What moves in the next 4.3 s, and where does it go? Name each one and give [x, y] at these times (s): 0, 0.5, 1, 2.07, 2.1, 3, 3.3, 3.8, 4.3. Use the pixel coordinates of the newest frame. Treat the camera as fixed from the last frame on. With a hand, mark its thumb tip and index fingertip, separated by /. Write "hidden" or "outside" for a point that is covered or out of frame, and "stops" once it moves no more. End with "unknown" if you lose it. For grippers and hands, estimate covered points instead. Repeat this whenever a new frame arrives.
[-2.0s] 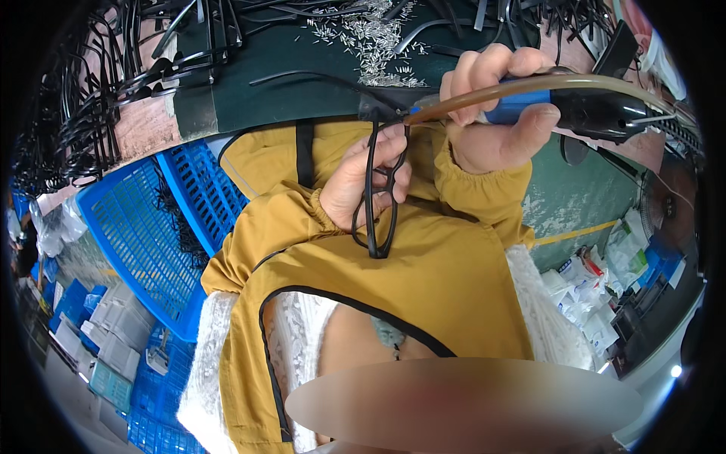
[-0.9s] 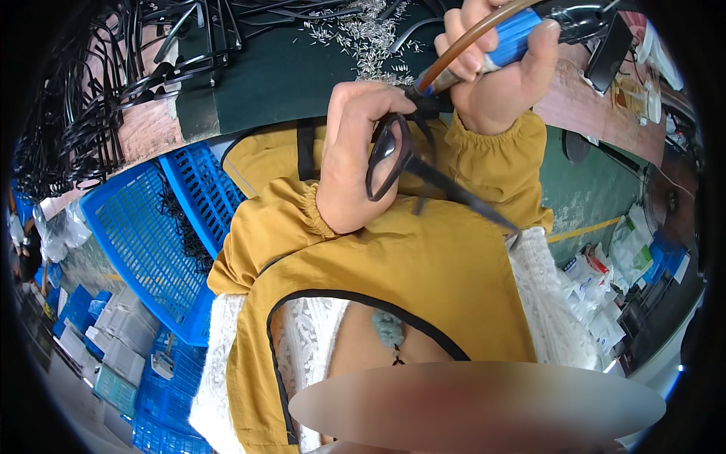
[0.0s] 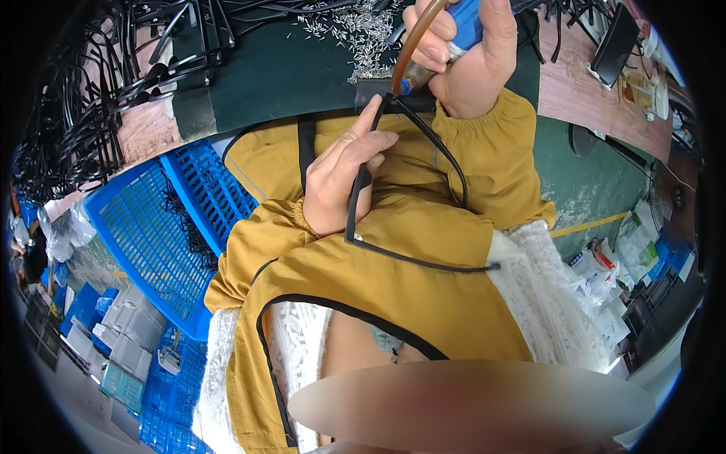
blue and black electric screwdriver: [465, 25] [569, 41] [571, 34] [574, 21] [574, 38] stops
black eyeglass frame: [363, 173] [308, 155] hidden hidden hidden hidden hidden hidden hidden
black eyeglass frame: hidden hidden hidden hidden hidden [326, 67] [329, 113] [359, 148] [316, 125]
black eyeglass temple arm: hidden hidden hidden hidden hidden [524, 135] [478, 105] [476, 63] [420, 94]
left hand: [367, 151]/[388, 134] [328, 132]/[318, 127] [129, 121]/[86, 137] unknown
right hand: outside [598, 33]/[544, 6] [590, 30]/[555, 3] outside [558, 8]/outside [501, 117]/[497, 108] [439, 83]/[429, 78] [419, 65]/[410, 62] [404, 90]/[390, 62]

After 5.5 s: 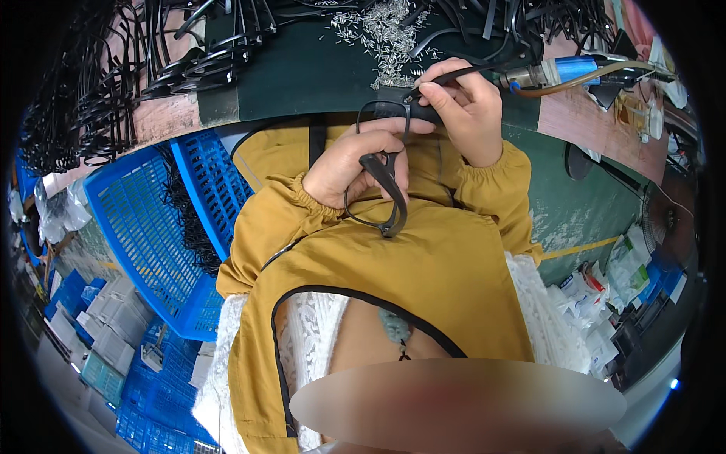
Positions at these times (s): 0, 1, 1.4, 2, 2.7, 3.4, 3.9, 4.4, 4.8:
blue and black electric screwdriver: [574, 70] [557, 57] [547, 50] [526, 95] [547, 54] [521, 62] [517, 52] [560, 61] [560, 58]
black eyeglass frame: [386, 165] [355, 123] [403, 175] [399, 176] [381, 168] [383, 167] [372, 159] [143, 137] hidden
black eyeglass temple arm: [386, 187] [294, 199] [308, 189] [302, 190] [286, 231] [416, 265] [410, 259] hidden hidden
black eyeglass temple arm: [465, 72] [304, 25] [368, 67] [364, 72] [305, 53] [472, 156] [465, 157] hidden hidden
left hand: [395, 138]/[427, 133] [347, 92]/[381, 72] [414, 140]/[425, 140] [413, 137]/[426, 134] [384, 125]/[408, 120] [389, 156]/[407, 141] [390, 147]/[397, 137] [163, 134]/[123, 133] [197, 79]/[199, 78]
right hand: [422, 85]/[422, 79] [596, 35]/[564, 9] [591, 39]/[551, 13] [552, 88]/[520, 54] [585, 27]/[559, 22] [557, 34]/[532, 16] [514, 23]/[503, 24] [573, 44]/[564, 36] [571, 42]/[560, 31]

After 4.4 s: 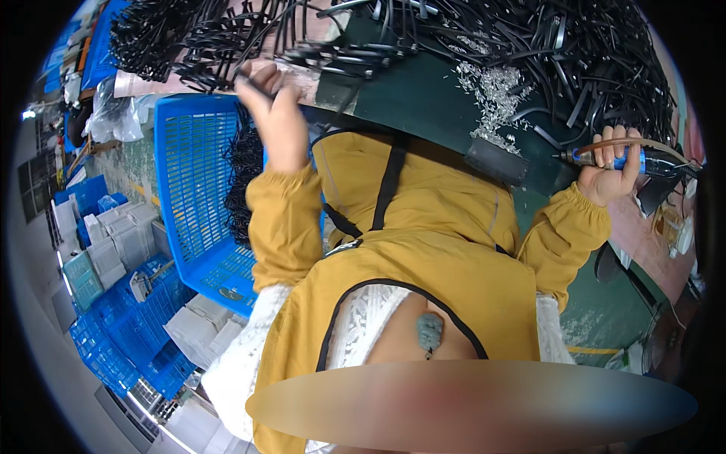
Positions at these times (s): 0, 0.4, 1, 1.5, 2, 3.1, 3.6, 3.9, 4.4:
stack of black eyeglass frames: [233, 48] [233, 48] [265, 10] [242, 21] [254, 37] hidden [254, 37] stops
black eyeglass frame: hidden hidden hidden hidden hidden outside outside [473, 89] [474, 124]
black eyeglass temple arm: hidden hidden hidden hidden hidden [623, 142] [606, 194] [586, 207] [565, 162]
left hand: [280, 89]/[239, 69] [344, 58]/[341, 58] outside [187, 50]/[159, 60] [212, 62]/[194, 58] outside [366, 4]/[390, 6] [451, 58]/[483, 78] [489, 103]/[487, 73]
right hand: [636, 147]/[631, 138] [635, 145]/[629, 133] [633, 143]/[628, 126] outside [253, 20]/[262, 16] [620, 139]/[627, 135] [596, 202]/[593, 202] [566, 188]/[546, 173] [530, 149]/[533, 145]

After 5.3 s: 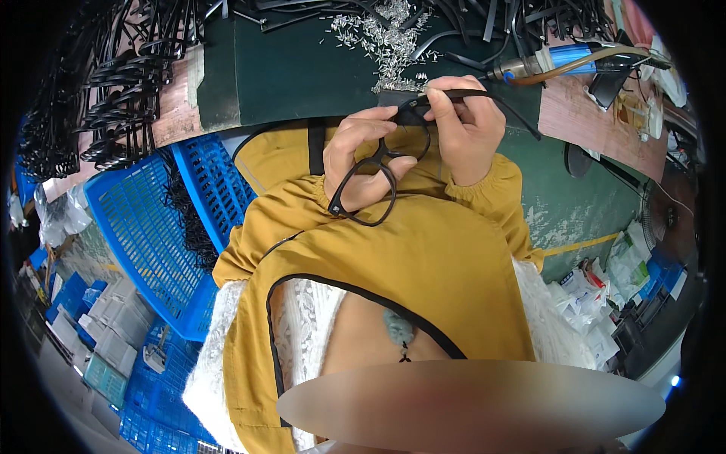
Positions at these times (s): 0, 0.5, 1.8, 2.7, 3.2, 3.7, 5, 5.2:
blue and black electric screwdriver: [571, 59] [571, 59] [571, 59] [563, 66] [548, 55] [527, 110] [528, 70] [538, 68]
black eyeglass frame: [380, 157] [325, 120] [388, 171] [362, 137] [403, 184] [408, 184] [403, 183] [395, 186]
black eyeglass temple arm: [479, 94] [380, 134] [401, 169] [386, 158] [387, 193] [388, 186] [443, 262] [438, 260]
black eyeglass temple arm: hidden hidden [476, 81] [395, 75] [354, 76] [353, 86] [450, 181] [448, 182]
left hand: [414, 162]/[379, 123] [327, 88]/[340, 75] [405, 144]/[429, 139] [380, 90]/[405, 79] [411, 144]/[419, 141] [418, 142]/[427, 141] [397, 157]/[425, 136] [394, 159]/[424, 133]
right hand: [430, 94]/[430, 85] outside [432, 85]/[428, 79] [598, 47]/[578, 20] [583, 36]/[551, 14] [546, 110]/[520, 71] [561, 38]/[523, 18] [566, 61]/[527, 31]

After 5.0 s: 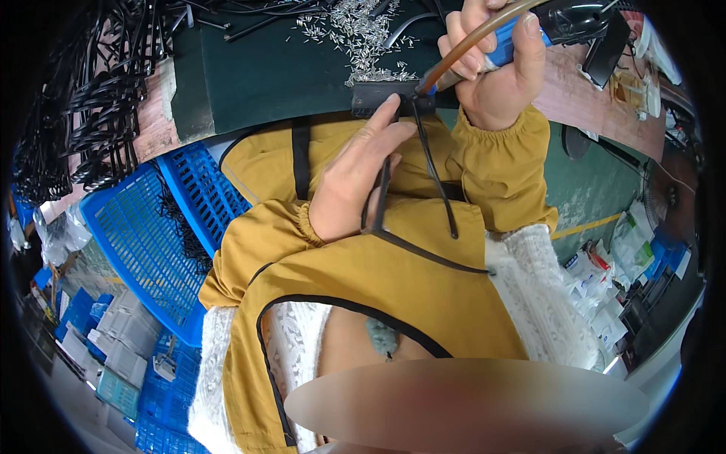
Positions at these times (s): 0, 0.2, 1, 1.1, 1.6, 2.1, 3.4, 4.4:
blue and black electric screwdriver: [508, 43] [520, 41] [524, 48] [524, 48] [524, 48] [524, 48] [502, 30] [531, 69]
black eyeglass frame: [383, 176] [376, 179] [350, 156] [350, 158] [362, 166] [374, 165] [373, 172] [382, 159]
black eyeglass temple arm: [431, 257] [426, 255] [391, 257] [391, 258] [412, 260] [426, 258] [425, 259] [440, 226]
black eyeglass temple arm: [434, 170] [432, 171] [434, 122] [435, 122] [438, 122] [438, 121] [458, 147] [461, 115]
left hand: [376, 149]/[404, 124] [373, 151]/[402, 122] [378, 147]/[383, 109] [377, 147]/[384, 110] [385, 145]/[394, 116] [384, 149]/[409, 121] [381, 152]/[405, 132] [380, 149]/[399, 121]
right hand: [540, 5]/outside [549, 30]/[503, 2] [435, 133]/[437, 148] [434, 132]/[439, 145] [436, 133]/[447, 140] [439, 126]/[443, 136] outside [536, 54]/[508, 36]

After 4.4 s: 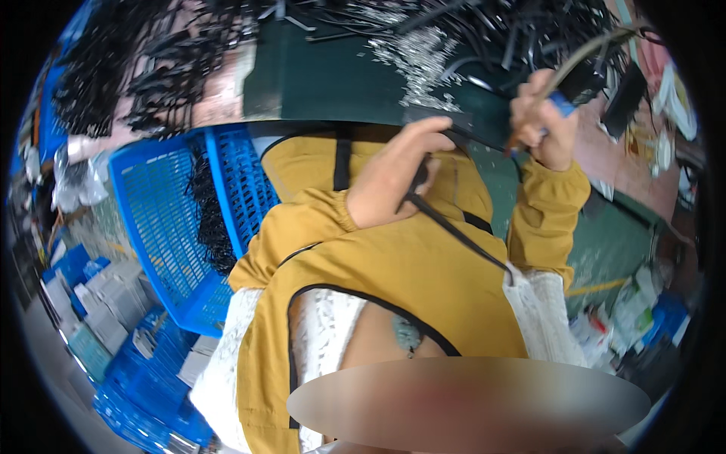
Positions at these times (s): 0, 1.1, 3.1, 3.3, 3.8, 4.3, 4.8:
blue and black electric screwdriver: [554, 111] [574, 75] [585, 88] stops
black eyeglass frame: [422, 173] [292, 98] hidden hidden hidden hidden hidden
black eyeglass temple arm: [493, 145] [359, 161] hidden hidden hidden hidden hidden
black eyeglass frame: hidden hidden hidden hidden hidden [356, 131] [381, 139]
black eyeglass temple arm: hidden hidden hidden hidden [609, 147] [552, 122] [499, 99]
left hand: [421, 164]/[443, 141] [186, 39]/[192, 28] outside unknown
right hand: [559, 99]/[539, 83] [576, 61]/[567, 48] [546, 82]/[546, 73] [551, 84]/[555, 82] [633, 191]/[633, 178] [524, 122]/[526, 125] [456, 102]/[464, 95]

